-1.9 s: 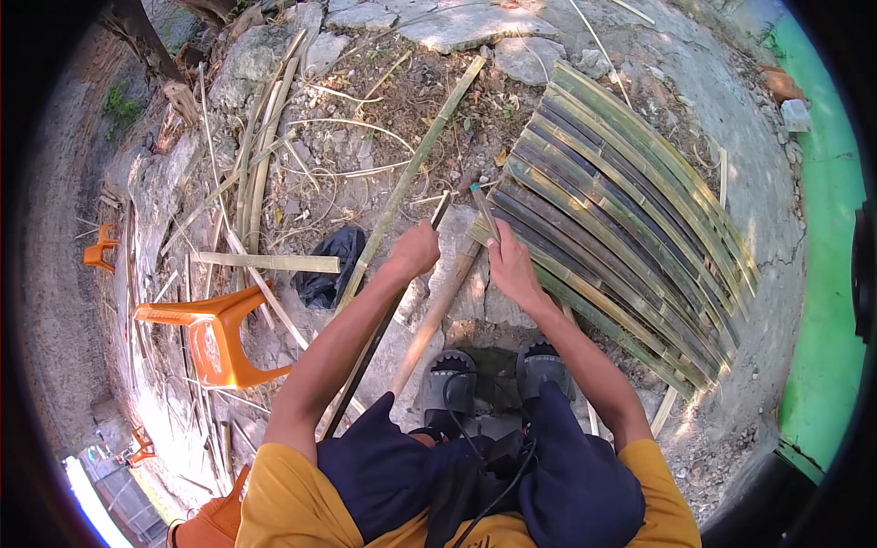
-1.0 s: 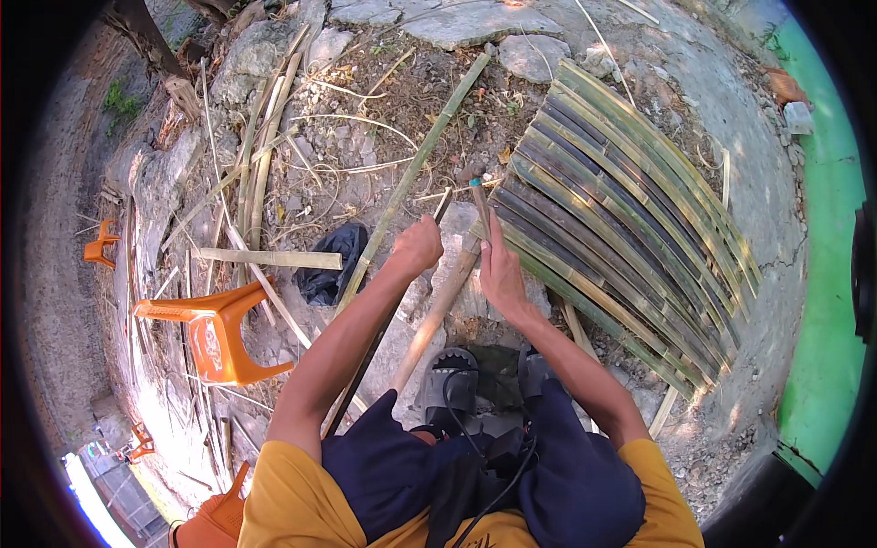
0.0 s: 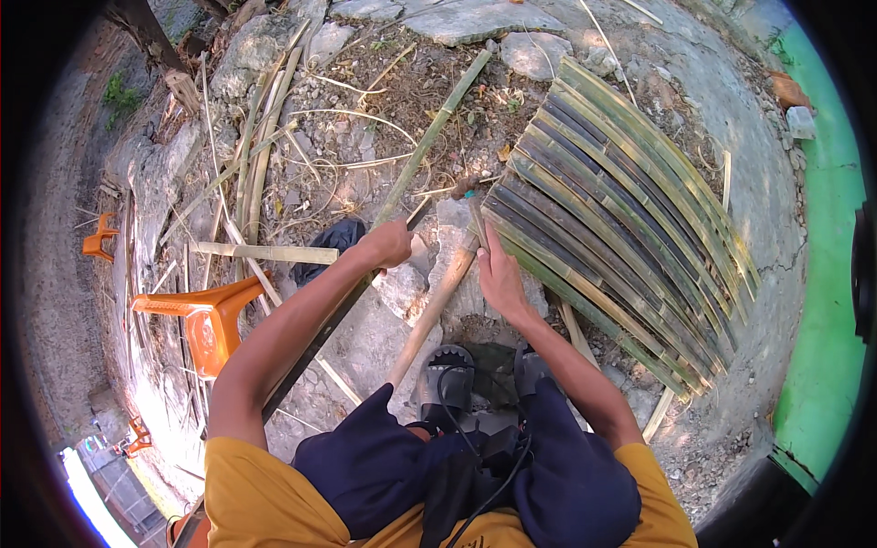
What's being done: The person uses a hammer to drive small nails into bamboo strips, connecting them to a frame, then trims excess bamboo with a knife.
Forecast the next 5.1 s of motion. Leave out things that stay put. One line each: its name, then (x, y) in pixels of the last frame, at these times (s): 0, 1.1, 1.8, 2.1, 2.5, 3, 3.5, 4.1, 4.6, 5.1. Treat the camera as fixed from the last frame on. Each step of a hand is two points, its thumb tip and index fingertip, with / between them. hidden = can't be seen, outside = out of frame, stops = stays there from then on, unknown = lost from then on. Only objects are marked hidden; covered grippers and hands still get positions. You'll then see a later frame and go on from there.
hammer with teal-trimmed handle: (478, 223) (457, 229) (471, 221) (471, 224) (482, 222) (481, 223) (481, 223) (478, 222) (472, 218) (464, 216)
dark-skinned bamboo strip: (333, 323) (323, 320) (319, 319) (341, 314) (360, 318) (356, 318) (357, 319) (363, 323) (366, 326) (376, 336)
left hand: (410, 228)/(394, 238) (416, 229)/(404, 248) (410, 219)/(394, 241) (424, 200)/(407, 221) (425, 225)/(418, 236) (428, 217)/(410, 231) (419, 221)/(409, 229) (420, 226)/(411, 217) (423, 224)/(415, 220) (426, 233)/(412, 228)
right hand: (483, 246)/(492, 214) (468, 259)/(470, 220) (480, 254)/(483, 215) (482, 257)/(483, 219) (490, 255)/(495, 217) (489, 256)/(494, 217) (491, 253)/(495, 216) (486, 253)/(491, 215) (478, 244)/(484, 205) (472, 244)/(478, 205)

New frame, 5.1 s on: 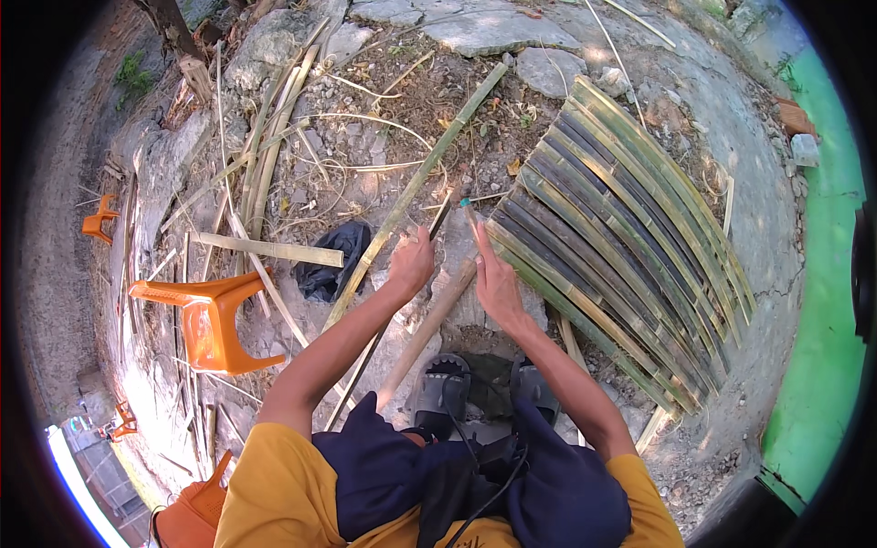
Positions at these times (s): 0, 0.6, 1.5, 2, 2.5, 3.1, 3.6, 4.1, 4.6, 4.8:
dark-skinned bamboo strip: (377, 340) (384, 341) (385, 344) (383, 344) (379, 342) (346, 328) (325, 323) (319, 315) stops
left hand: (434, 241)/(420, 235) (436, 242)/(424, 235) (434, 247)/(422, 241) (433, 255)/(421, 244) (432, 245)/(422, 239) (419, 235)/(415, 227) (417, 233)/(419, 218) stops

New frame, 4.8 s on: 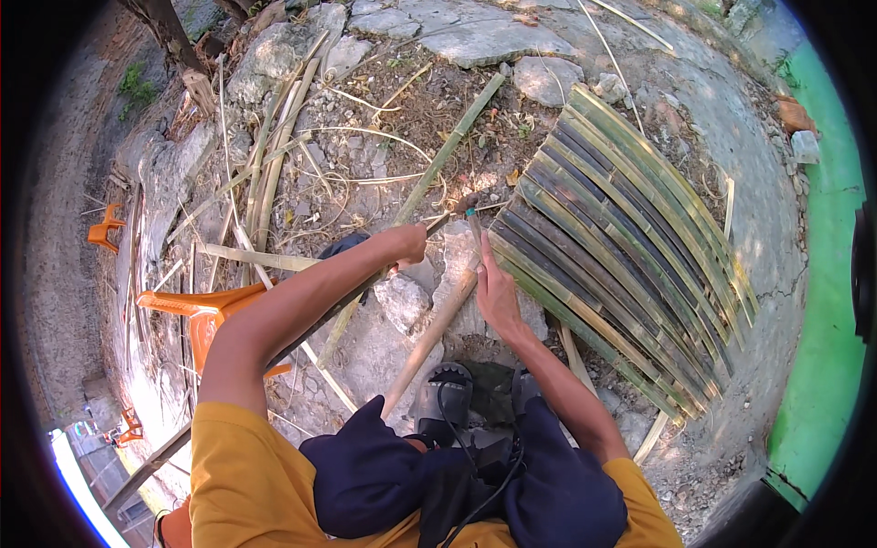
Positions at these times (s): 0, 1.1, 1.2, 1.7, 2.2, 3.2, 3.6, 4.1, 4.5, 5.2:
hammer with teal-trimmed handle: (477, 237) (474, 239) (468, 241) (499, 240) (502, 260) (492, 244) (497, 233) (486, 242) (497, 225) (509, 211)
dark-skinned bamboo strip: (319, 325) (315, 322) (310, 319) (332, 298) (356, 316) (443, 247) stops
left hand: (412, 248)/(409, 237) (416, 251)/(409, 255) (409, 243)/(399, 246) (424, 240)/(412, 232) (424, 245)/(415, 253) (441, 256)/(437, 249) (447, 256)/(439, 254) stops
right hand: (481, 267)/(492, 227) (482, 275)/(489, 234) (476, 277)/(481, 236) (502, 273)/(514, 234) (507, 290)/(515, 253) (496, 275)/(502, 237) (498, 262)/(505, 226) (497, 264)/(500, 226) (498, 247)/(505, 212) (505, 229)/(508, 197)

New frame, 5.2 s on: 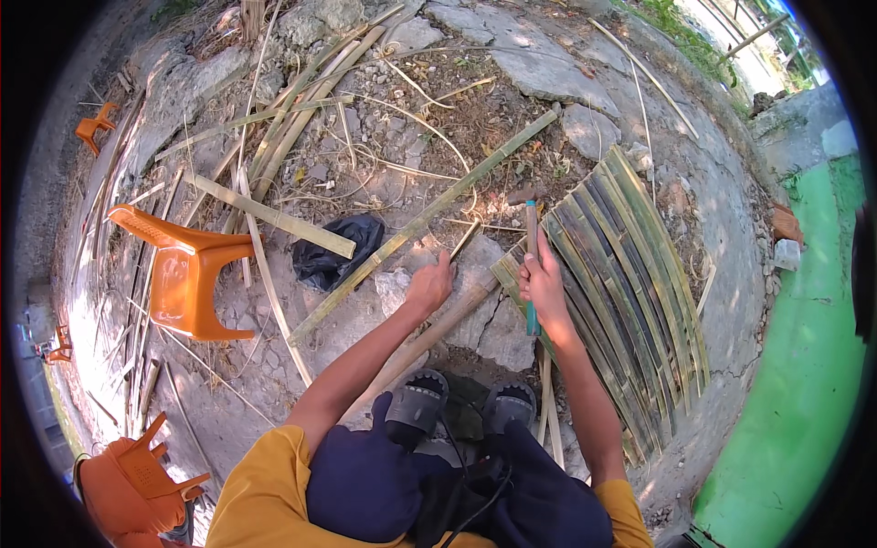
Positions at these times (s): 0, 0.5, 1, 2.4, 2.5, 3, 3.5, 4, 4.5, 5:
hammer with teal-trimmed handle: (532, 240) (511, 252) (505, 244) (523, 255) (513, 258) (488, 259) (491, 261) (498, 261) (494, 257) (476, 244)
dark-skinned bamboo strip: (452, 253) (451, 253) (453, 254) (468, 226) (459, 234) (453, 241) (452, 237) (454, 242) (446, 246) (439, 249)
left hand: (452, 263)/(443, 258) (451, 263)/(442, 259) (453, 262)/(443, 258) (459, 240)/(453, 231) (445, 251)/(442, 240) (441, 252)/(438, 244) (442, 253)/(439, 243) (440, 258)/(437, 245) (439, 260)/(432, 250) (445, 260)/(439, 259)
right hand: (526, 255)/(533, 227) (516, 264)/(522, 234) (510, 273)/(521, 234) (523, 288)/(538, 250) (514, 290)/(528, 253) (492, 295)/(504, 256) (491, 294)/(503, 257) (495, 290)/(509, 254) (491, 287)/(506, 251) (485, 283)/(496, 245)

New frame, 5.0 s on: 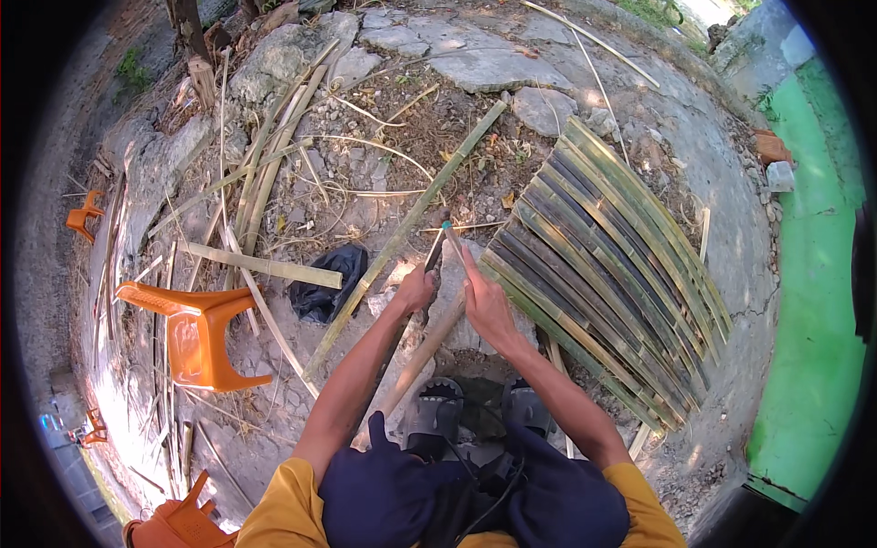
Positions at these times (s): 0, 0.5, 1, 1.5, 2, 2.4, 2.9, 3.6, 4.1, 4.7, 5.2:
hammer with teal-trimmed handle: (458, 248) (487, 254) (475, 248) (468, 229) (527, 330) (530, 350) (597, 373) stops
dark-skinned bamboo strip: (430, 262) (442, 254) (431, 253) (429, 260) (463, 291) (519, 337) (546, 348) (561, 377) stops
left hand: (438, 270)/(433, 271) (439, 267)/(431, 263) (430, 269)/(421, 262) (428, 273)/(420, 270) (459, 296)/(453, 315) (510, 358)/(515, 351) (523, 368)/(538, 341) (525, 387)/(550, 360) (527, 391)/(547, 367) stops
right hand: (474, 283)/(476, 244) (492, 282)/(498, 245) (480, 281)/(484, 244) (475, 267)/(477, 225) (528, 349)/(533, 329) (524, 355)/(526, 337) (586, 369)/(583, 349) (600, 376)/(608, 369) (613, 373)/(622, 368) (607, 375)/(620, 366) (628, 367)/(638, 371)

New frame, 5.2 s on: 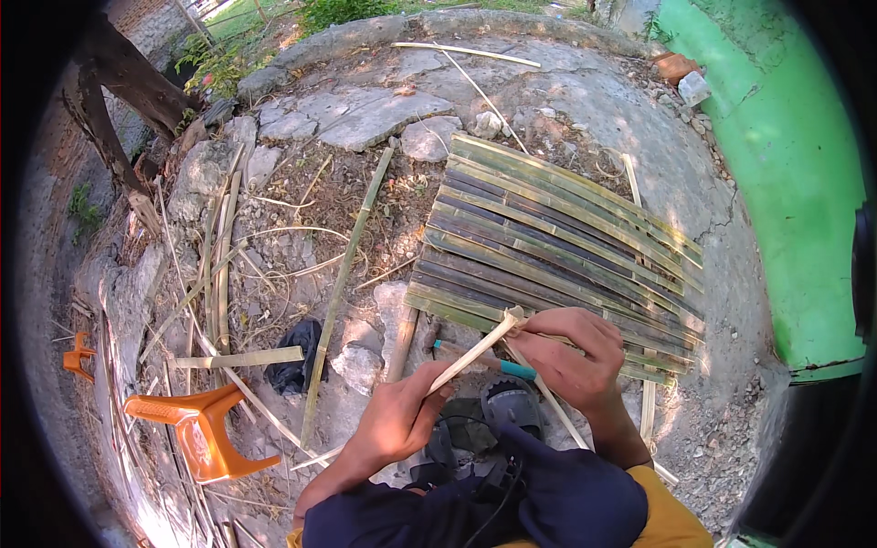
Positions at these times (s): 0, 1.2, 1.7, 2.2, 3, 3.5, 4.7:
right hand: (519, 335)/(522, 334) (504, 344)/(522, 336) (512, 353)/(516, 309) (506, 355)/(506, 314) (510, 355)/(512, 317) (508, 348)/(515, 318) (525, 342)/(529, 328)

